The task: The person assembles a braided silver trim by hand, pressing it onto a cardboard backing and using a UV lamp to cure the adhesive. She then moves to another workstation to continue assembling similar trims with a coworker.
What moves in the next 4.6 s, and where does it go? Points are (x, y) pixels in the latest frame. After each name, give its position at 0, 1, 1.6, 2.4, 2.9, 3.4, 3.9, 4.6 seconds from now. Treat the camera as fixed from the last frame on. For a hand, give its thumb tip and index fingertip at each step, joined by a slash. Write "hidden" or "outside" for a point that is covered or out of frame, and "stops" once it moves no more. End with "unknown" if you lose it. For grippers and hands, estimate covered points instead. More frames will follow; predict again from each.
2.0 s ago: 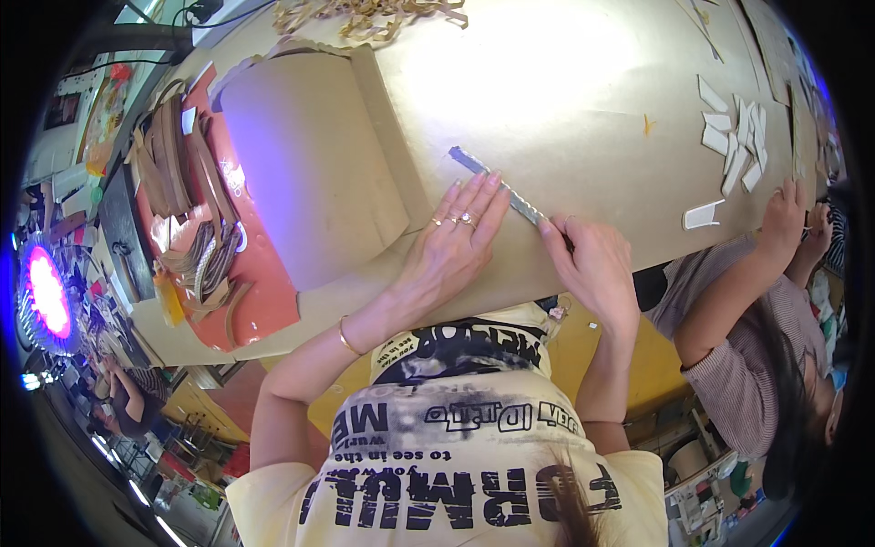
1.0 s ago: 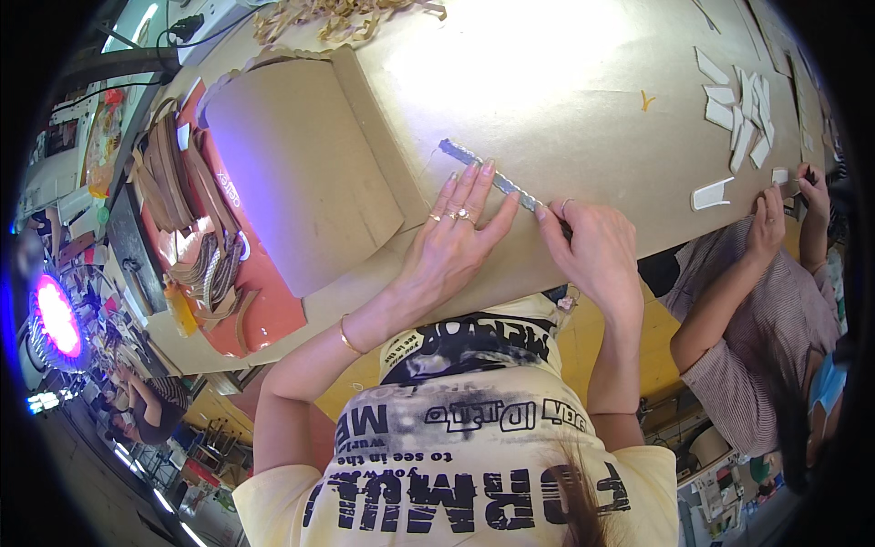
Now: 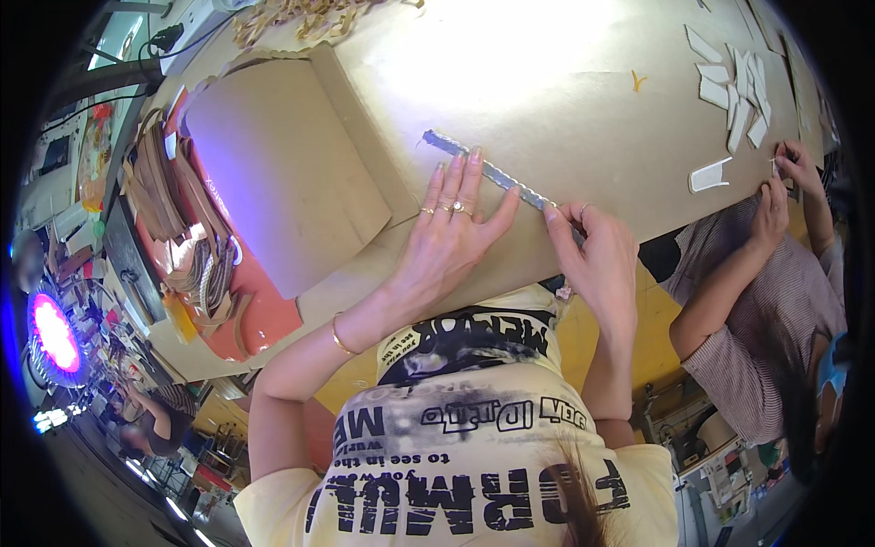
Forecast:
left hand: (473, 212)/(514, 187) (481, 231)/(530, 196) (484, 231)/(536, 196) (489, 229)/(535, 191) (492, 231)/(536, 193) stops
right hand: (554, 210)/(563, 225) (563, 209)/(574, 227) (573, 211)/(581, 226) (565, 201)/(570, 215) (555, 226)/(561, 229) (570, 208)/(571, 221) stops

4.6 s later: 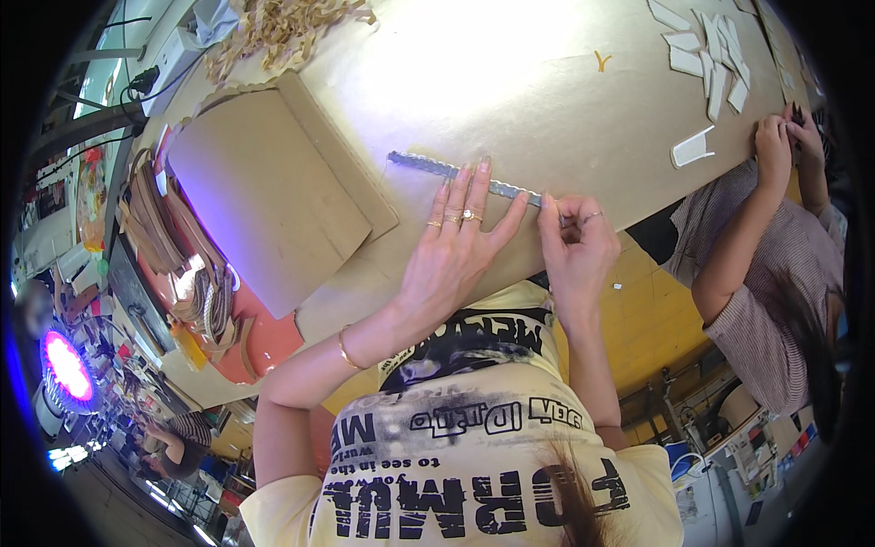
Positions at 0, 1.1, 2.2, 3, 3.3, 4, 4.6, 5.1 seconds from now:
silver braided trim strip: (470, 176) (477, 184) (480, 184) (476, 184) (476, 183) (471, 179) (481, 176) (494, 161)
right hand: (545, 201)/(556, 215) (560, 207)/(568, 215) (572, 217)/(574, 218) (538, 239)/(556, 204) (545, 237)/(563, 204) (493, 249)/(538, 197) (532, 214)/(540, 192) (512, 229)/(533, 207)

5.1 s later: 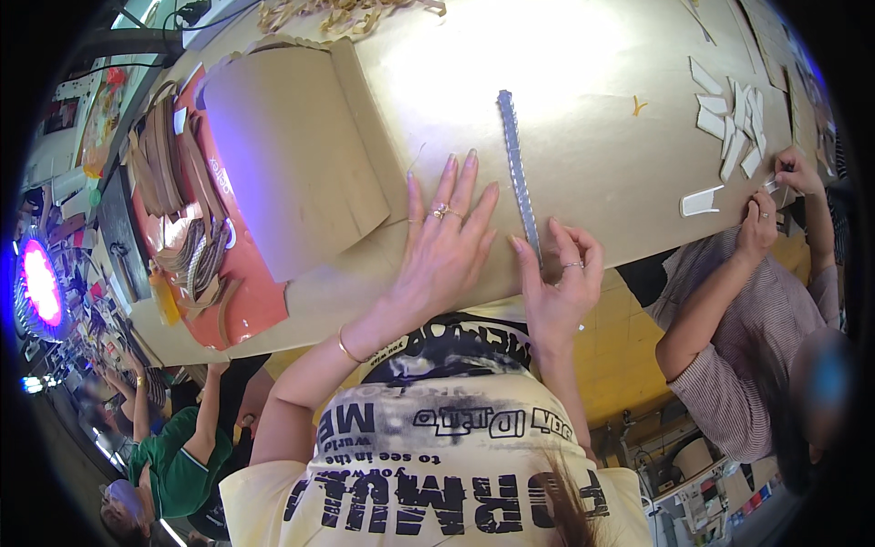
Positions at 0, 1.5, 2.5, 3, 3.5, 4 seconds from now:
left hand: (485, 232)/(494, 188) (511, 197)/(538, 159) (552, 246)/(577, 205) (564, 248)/(590, 208) (565, 247)/(586, 210) (569, 246)/(584, 213)
right hand: (522, 243)/(546, 226) (594, 184)/(604, 171) (614, 214)/(619, 214) (610, 211)/(614, 210) (605, 206)/(613, 206) (602, 207)/(608, 203)

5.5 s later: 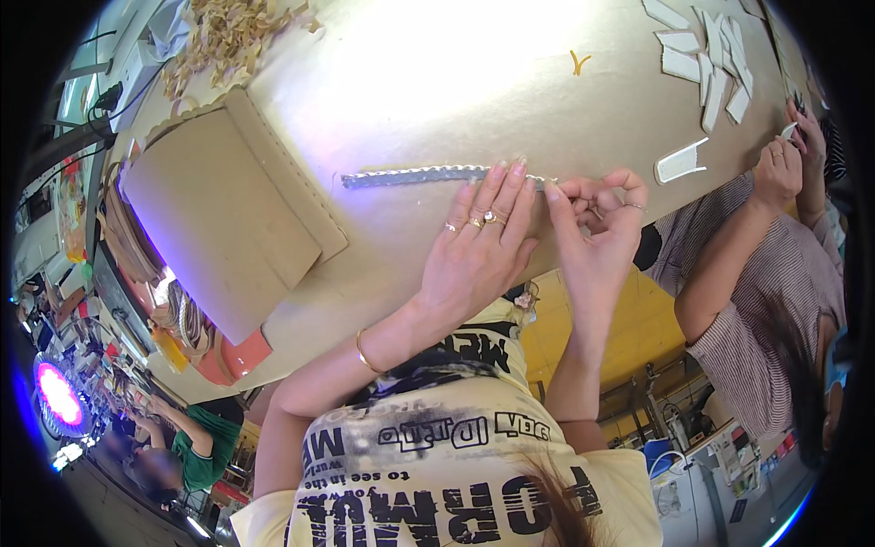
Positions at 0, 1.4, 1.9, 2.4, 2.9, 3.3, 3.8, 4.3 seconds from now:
left hand: (525, 240)/(527, 182) (523, 230)/(537, 184) (524, 228)/(536, 185) (525, 227)/(536, 179) (497, 230)/(457, 157) (447, 212)/(373, 148) (454, 181)/(455, 155) (419, 182)/(385, 136)
right hand: (555, 189)/(596, 176) (564, 180)/(595, 175) (570, 205)/(572, 174) (563, 217)/(557, 180) (562, 209)/(551, 170) (563, 209)/(557, 169) (490, 182)/(489, 157) (512, 191)/(508, 174)

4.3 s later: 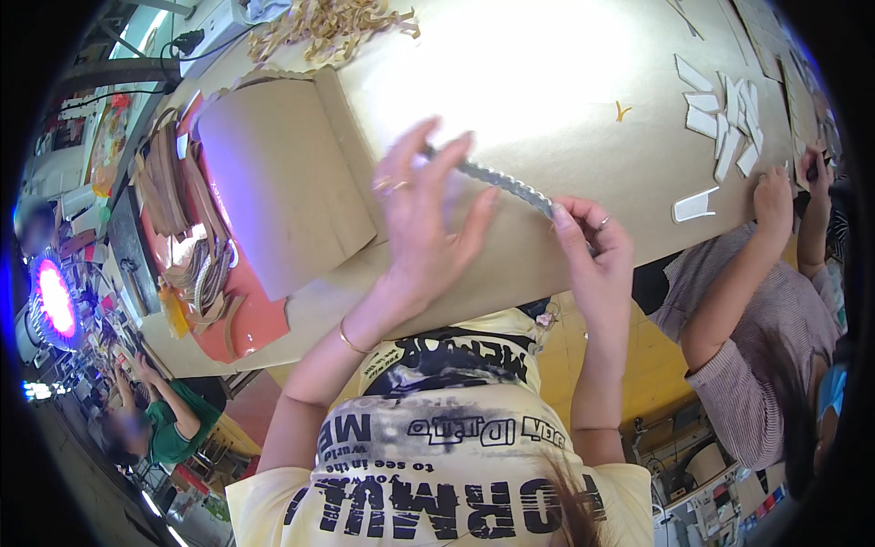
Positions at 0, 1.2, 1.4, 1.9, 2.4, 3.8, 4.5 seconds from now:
silver braided trim strip: (498, 179) (449, 124) (454, 125) (472, 166) (473, 168) (480, 164) (483, 168)
left hand: (483, 191)/(468, 143) (465, 199)/(470, 169) (481, 197)/(488, 169) (495, 249)/(523, 208) (491, 257)/(535, 226) (519, 258)/(526, 206) (494, 245)/(490, 189)
right hand: (556, 215)/(552, 201) (530, 208)/(541, 202) (515, 202)/(529, 194) (549, 225)/(560, 222) (552, 223)/(561, 227) (548, 191)/(538, 187) (519, 192)/(538, 205)

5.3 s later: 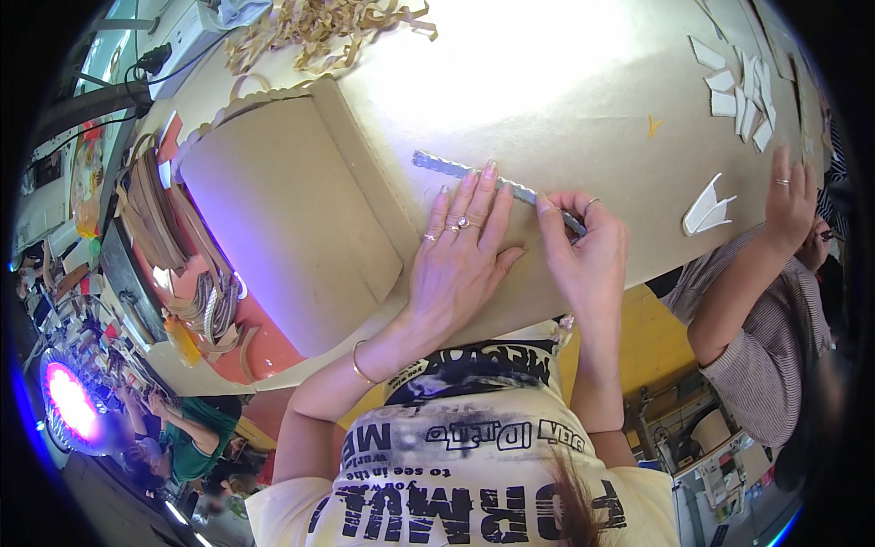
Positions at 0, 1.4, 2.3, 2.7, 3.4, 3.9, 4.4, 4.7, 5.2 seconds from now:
silver braided trim strip: (506, 186) (503, 186) (502, 185) (497, 185) (497, 184) (489, 184) (485, 182) (486, 180) (483, 175)
left hand: (514, 252)/(502, 185) (515, 254)/(525, 196) (515, 245)/(537, 201) (498, 243)/(536, 200) (494, 240)/(539, 206) (511, 248)/(533, 203) (511, 243)/(530, 200) unknown
right hand: (548, 200)/(550, 208) (562, 214)/(565, 227) (562, 213)/(567, 232) (576, 225)/(575, 235) (569, 225)/(570, 237) (564, 220)/(564, 229) (559, 217)/(561, 228) (563, 214)/(561, 226) (560, 210)/(562, 219)

